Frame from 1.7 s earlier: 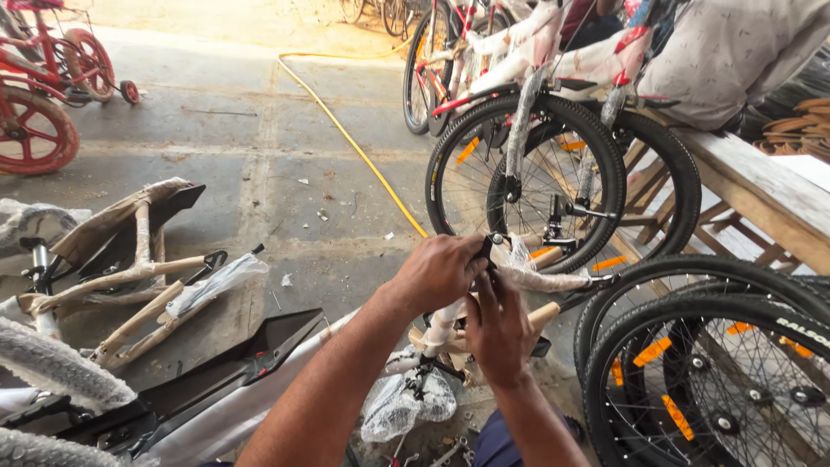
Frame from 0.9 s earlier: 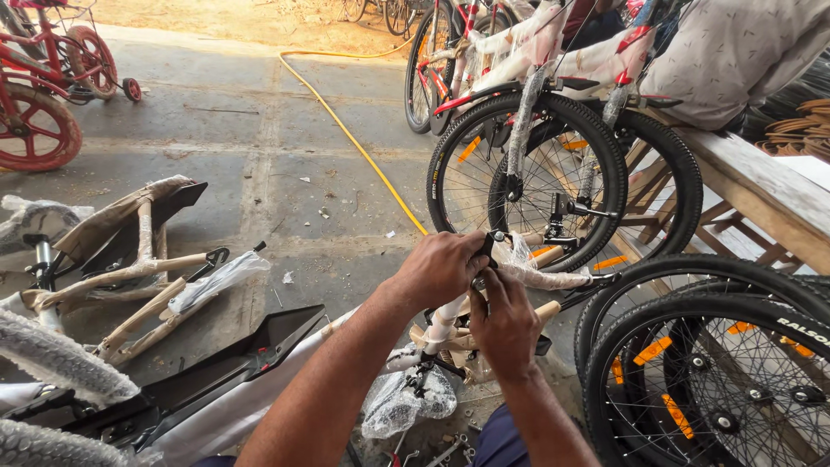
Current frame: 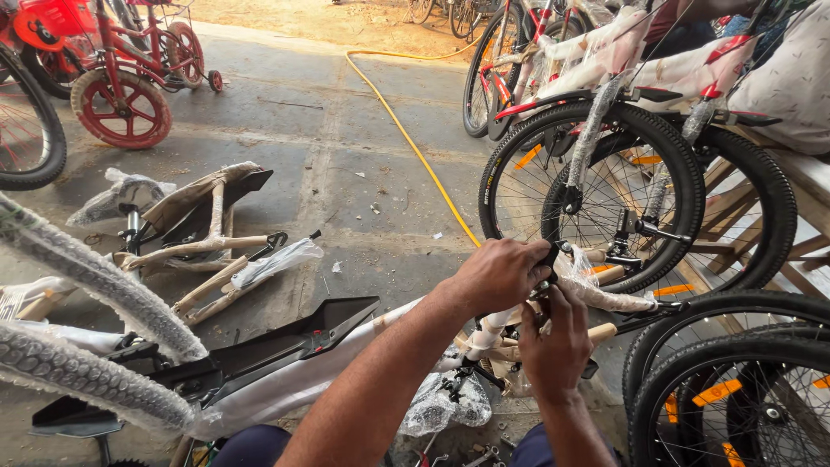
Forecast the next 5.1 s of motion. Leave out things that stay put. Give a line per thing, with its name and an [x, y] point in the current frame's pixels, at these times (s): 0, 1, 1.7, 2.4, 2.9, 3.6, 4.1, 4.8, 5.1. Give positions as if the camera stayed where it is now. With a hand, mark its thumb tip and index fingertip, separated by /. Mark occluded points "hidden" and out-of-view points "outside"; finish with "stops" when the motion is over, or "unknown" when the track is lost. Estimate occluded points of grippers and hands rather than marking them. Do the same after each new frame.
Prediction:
black bracket with round threaded cup: [546, 274] [530, 287] [491, 252] [536, 242] [536, 248] [398, 190] [347, 189] [312, 202] [319, 220]
left hand: [550, 274]/[539, 266] [531, 283]/[519, 276] [495, 253]/[485, 246] [539, 243]/[526, 242] [541, 246]/[531, 240] [398, 187]/[391, 190] [343, 184]/[344, 182] [303, 200]/[303, 197] [309, 221]/[307, 215]
right hand: [525, 304]/[550, 288] [513, 306]/[534, 297] [477, 286]/[490, 264] [525, 261]/[538, 253] [521, 279]/[531, 259] [387, 214]/[405, 203] [336, 214]/[352, 202] [304, 232]/[322, 216] [308, 247]/[332, 234]

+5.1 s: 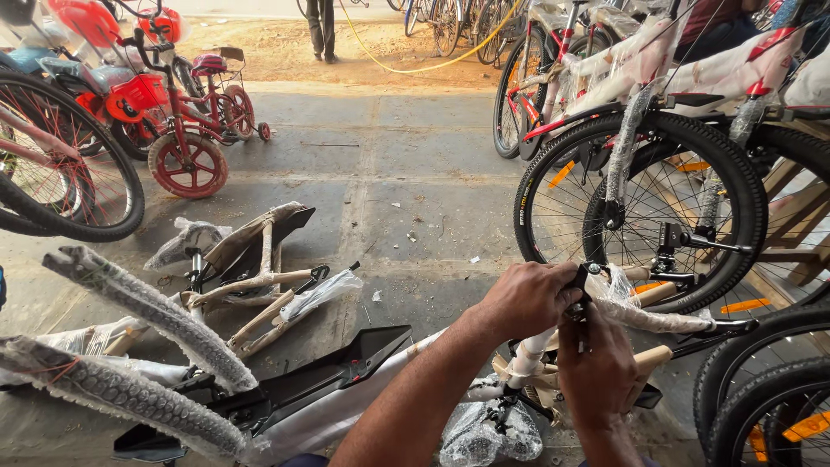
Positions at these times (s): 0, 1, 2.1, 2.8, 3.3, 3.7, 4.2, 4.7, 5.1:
black bracket with round threaded cup: [578, 293] [579, 304] [586, 292] [637, 289] [658, 277] [670, 267] [691, 267] [708, 278] [719, 268]
left hand: [577, 296]/[568, 289] [582, 305]/[577, 296] [589, 290]/[583, 284] [643, 289]/[633, 284] [664, 274]/[652, 272] [674, 268]/[660, 267] [697, 266]/[685, 263] [713, 276]/[703, 268] [723, 267]/[714, 257]
right hand: [566, 317]/[586, 304] [562, 341]/[578, 314] [571, 319]/[590, 301] [624, 315]/[643, 298] [643, 298]/[661, 284] [659, 303]/[665, 280] [678, 295]/[689, 279] [694, 307]/[714, 289] [707, 289]/[708, 300]

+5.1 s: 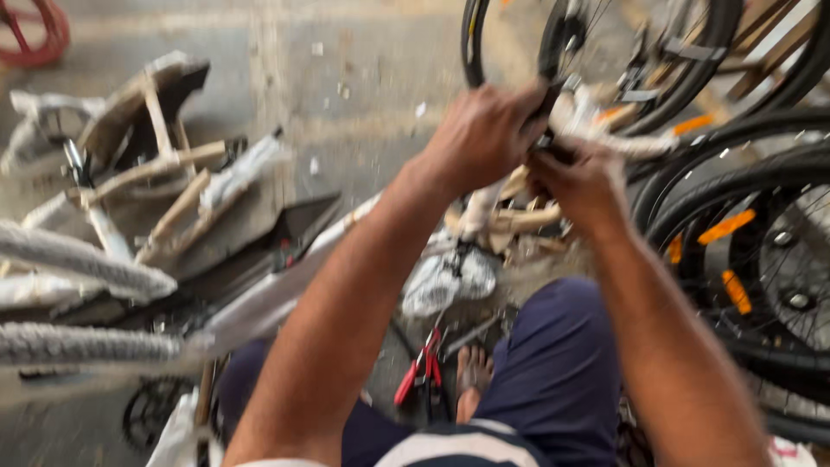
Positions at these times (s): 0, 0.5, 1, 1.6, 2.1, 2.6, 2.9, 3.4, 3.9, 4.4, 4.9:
black bracket with round threaded cup: [542, 122] [554, 140] [528, 139] [515, 124] [517, 131] [497, 125] [510, 128] [525, 132] [536, 128] [545, 124] [546, 120]
left hand: [540, 121]/[531, 107] [559, 136]/[550, 121] [532, 131]/[521, 131] [518, 124]/[514, 107] [515, 136]/[515, 113] [499, 121]/[486, 115] [515, 124]/[505, 120] [534, 127]/[523, 122] [543, 122]/[534, 115] [555, 122]/[543, 118] [556, 118]/[545, 114]
right hand: [529, 152]/[533, 166] [569, 153]/[552, 183] [515, 169]/[528, 184] [495, 166]/[530, 160] [517, 148]/[509, 164] [515, 139]/[490, 163] [522, 139]/[507, 155] [529, 144]/[518, 160] [516, 161]/[535, 163] [526, 167]/[557, 154] [553, 134]/[531, 153]

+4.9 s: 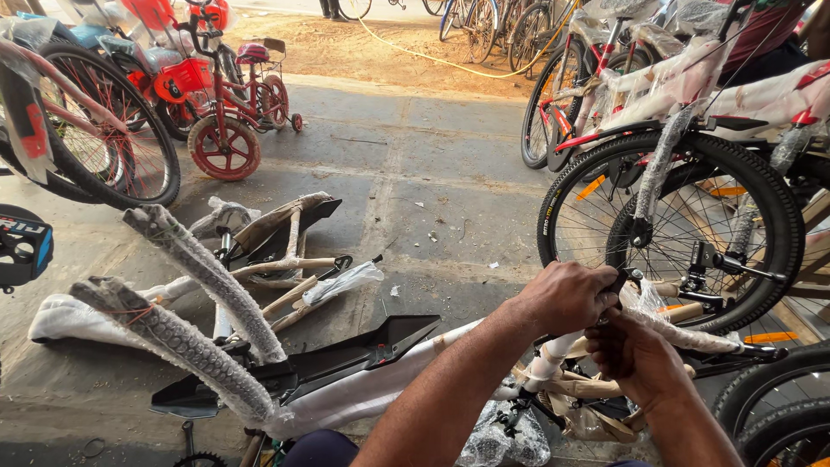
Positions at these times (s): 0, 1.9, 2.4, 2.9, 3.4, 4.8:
large steel open-ended wrench: hidden outside outside [682, 446] [580, 457] [549, 432]
black bracket with round threaded cup: [610, 296] hidden hidden [577, 342] [585, 347] [566, 335]
right hand: [616, 309]/[596, 322] outside outside [672, 456]/[664, 451] [598, 435]/[597, 422] [561, 404]/[549, 407]

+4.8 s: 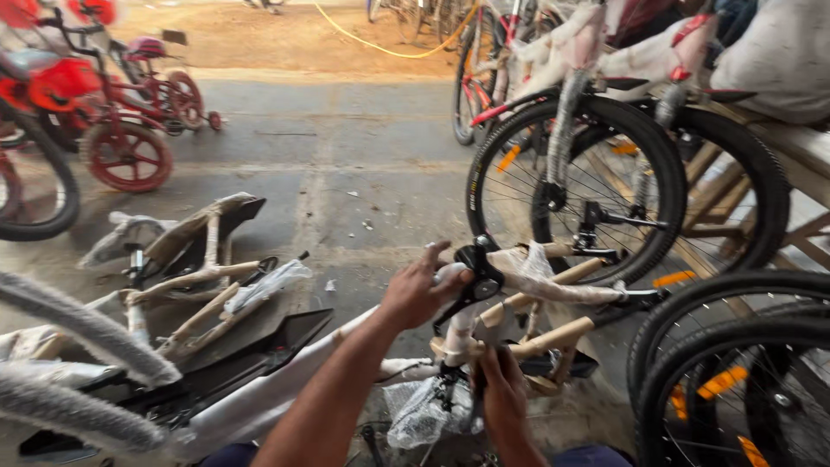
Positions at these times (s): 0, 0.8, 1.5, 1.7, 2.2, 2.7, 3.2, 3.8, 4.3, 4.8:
large steel open-ended wrench: [482, 376] [621, 281] [476, 374] [479, 372] [609, 329] [569, 380] [499, 374] [639, 330] [462, 387] [604, 280]
black bracket with round threaded cup: [482, 287] [511, 299] [502, 315] [501, 314] [506, 313] [501, 325] [498, 327] [505, 333] [491, 329] [494, 318]
left hand: [470, 277]/[445, 241] [499, 296]/[466, 256] [494, 304]/[457, 261] [491, 304]/[454, 261] [494, 308]/[458, 266] [490, 317]/[452, 271] [486, 319]/[450, 271] [490, 323]/[457, 280] [480, 317]/[447, 275] [481, 314]/[449, 273]
right hand: [490, 350]/[481, 354] [560, 298]/[579, 295] [489, 353]/[478, 351] [491, 349]/[478, 351] [556, 332]/[562, 327] [550, 365]/[539, 365] [498, 358]/[488, 357] [585, 340]/[593, 333] [480, 366]/[463, 376] [538, 318]/[568, 313]

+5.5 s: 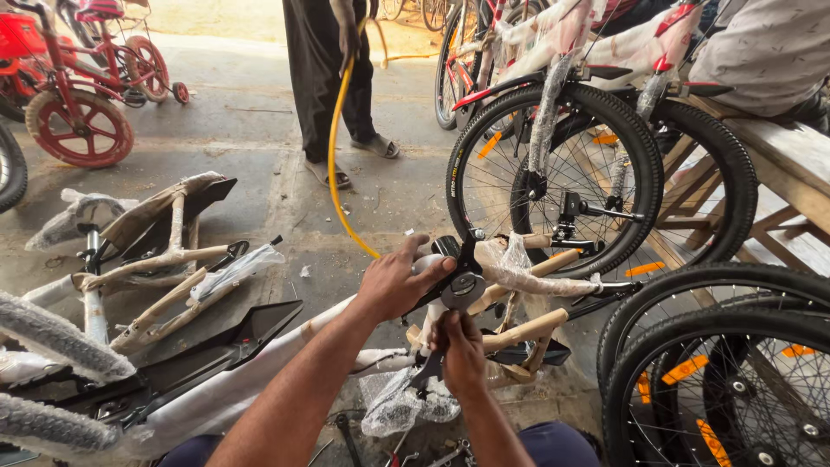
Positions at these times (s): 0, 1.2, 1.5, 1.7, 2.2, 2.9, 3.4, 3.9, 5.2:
large steel open-ended wrench: [444, 332] [448, 336] [472, 331] [545, 288] [522, 327] [496, 320] [566, 280] [409, 350] [462, 388]
right hand: [457, 315]/[445, 320] [461, 318]/[449, 323] [467, 313]/[457, 313] [510, 290]/[524, 290] [503, 317]/[494, 312] [478, 305]/[476, 307] [503, 300]/[530, 297] [436, 323]/[418, 329] [468, 352]/[455, 352]

